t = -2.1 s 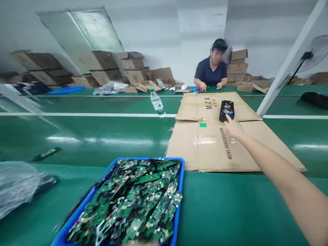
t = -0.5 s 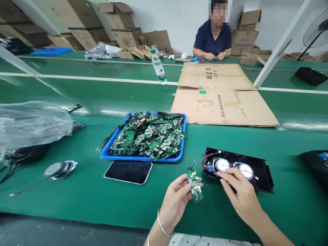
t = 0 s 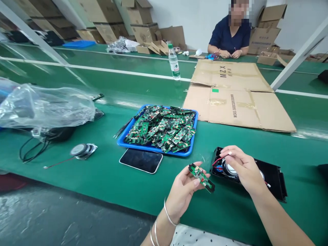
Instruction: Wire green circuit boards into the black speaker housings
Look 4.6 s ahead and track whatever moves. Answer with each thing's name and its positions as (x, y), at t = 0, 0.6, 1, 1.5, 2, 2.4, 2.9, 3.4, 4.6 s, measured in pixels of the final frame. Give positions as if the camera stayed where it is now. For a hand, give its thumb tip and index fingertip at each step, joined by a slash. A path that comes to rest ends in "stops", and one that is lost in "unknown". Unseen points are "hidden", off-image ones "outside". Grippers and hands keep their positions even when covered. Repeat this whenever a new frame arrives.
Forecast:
green circuit board: (201, 178) (204, 166) (206, 174) (208, 176) (214, 177) (234, 192) (239, 170) (239, 170) (241, 175)
left hand: (201, 179)/(200, 164) (202, 172)/(200, 161) (208, 179)/(208, 166) (207, 181)/(210, 170) (214, 187)/(214, 173) (236, 198)/(235, 185) (242, 175)/(237, 164) (240, 175)/(242, 166) (240, 177)/(248, 174)
right hand: (226, 157)/(221, 158) (216, 174)/(212, 181) (216, 174)/(214, 184) (219, 174)/(214, 183) (222, 182)/(217, 177) (277, 184)/(275, 180) (262, 183)/(255, 180) (248, 175)/(244, 178) (247, 175)/(243, 173)

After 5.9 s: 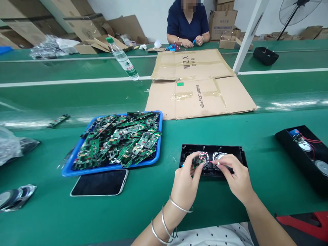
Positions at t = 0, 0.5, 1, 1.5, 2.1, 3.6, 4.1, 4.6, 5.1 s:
green circuit board: (201, 160) (202, 160) (203, 162) (202, 163) (204, 168) (212, 170) stops
left hand: (202, 164)/(201, 154) (203, 164)/(201, 154) (204, 165)/(204, 154) (204, 166)/(206, 155) (203, 170)/(210, 164) (173, 157)/(174, 152) (193, 174)/(181, 149) (197, 171)/(180, 146) (196, 167)/(180, 145)
right hand: (221, 165)/(216, 163) (214, 169)/(210, 171) (214, 167)/(211, 169) (214, 168)/(210, 170) (211, 167)/(215, 167) unknown

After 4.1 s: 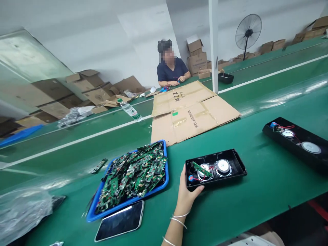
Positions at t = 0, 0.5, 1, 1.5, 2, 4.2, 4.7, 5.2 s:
black speaker housing with two drivers: (215, 169) (211, 169) (209, 169) (217, 169) (224, 169) hidden (282, 129) (282, 129)
black speaker housing with two drivers: (297, 141) (294, 139) (297, 136) (309, 121) (306, 117) stops
green circuit board: (99, 166) (99, 166) hidden hidden hidden (116, 156) (112, 138) (190, 174)

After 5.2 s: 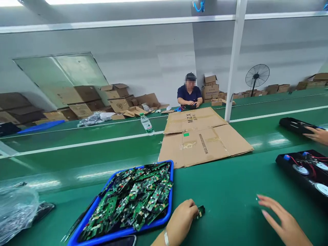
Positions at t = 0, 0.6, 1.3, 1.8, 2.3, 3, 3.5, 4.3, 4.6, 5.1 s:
left hand: (191, 214)/(198, 218) outside unknown

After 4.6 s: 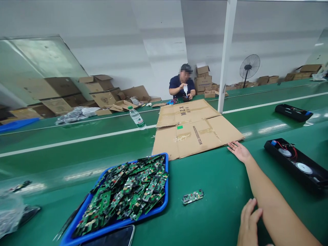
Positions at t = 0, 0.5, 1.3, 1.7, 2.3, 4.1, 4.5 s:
left hand: outside/(262, 212) outside/(263, 212) (269, 245)/(262, 211) outside/(264, 213) outside/(265, 214) (244, 241)/(242, 236) (195, 201)/(198, 189)
right hand: (235, 142)/(234, 142) (235, 143)/(234, 142) (235, 143)/(234, 142) (235, 143)/(234, 142) (235, 143)/(234, 142) (234, 143)/(233, 143) (202, 134)/(202, 135)

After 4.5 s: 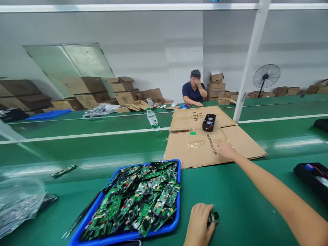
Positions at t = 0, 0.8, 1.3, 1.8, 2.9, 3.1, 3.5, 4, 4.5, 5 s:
green circuit board: (212, 217) (200, 205) (193, 207) (211, 236) (195, 216) (190, 218) (190, 221) (188, 221) (190, 222) (188, 216)
black speaker housing with two drivers: (209, 122) (207, 142) (220, 170) (236, 205) stops
left hand: (210, 223)/(215, 209) (204, 210)/(206, 196) (196, 203)/(194, 190) (214, 227)/(217, 214) (199, 209)/(197, 191) (190, 213)/(190, 198) (189, 223)/(185, 206) (190, 225)/(184, 208) (194, 225)/(189, 208) (189, 216)/(184, 196)
right hand: (218, 144)/(218, 144) (213, 144)/(209, 140) (219, 182)/(222, 184) (235, 238)/(229, 223) (218, 203)/(212, 193) (212, 229)/(221, 236) (210, 229)/(209, 230) (211, 225)/(213, 231) (209, 230)/(211, 238) (212, 225)/(212, 234)

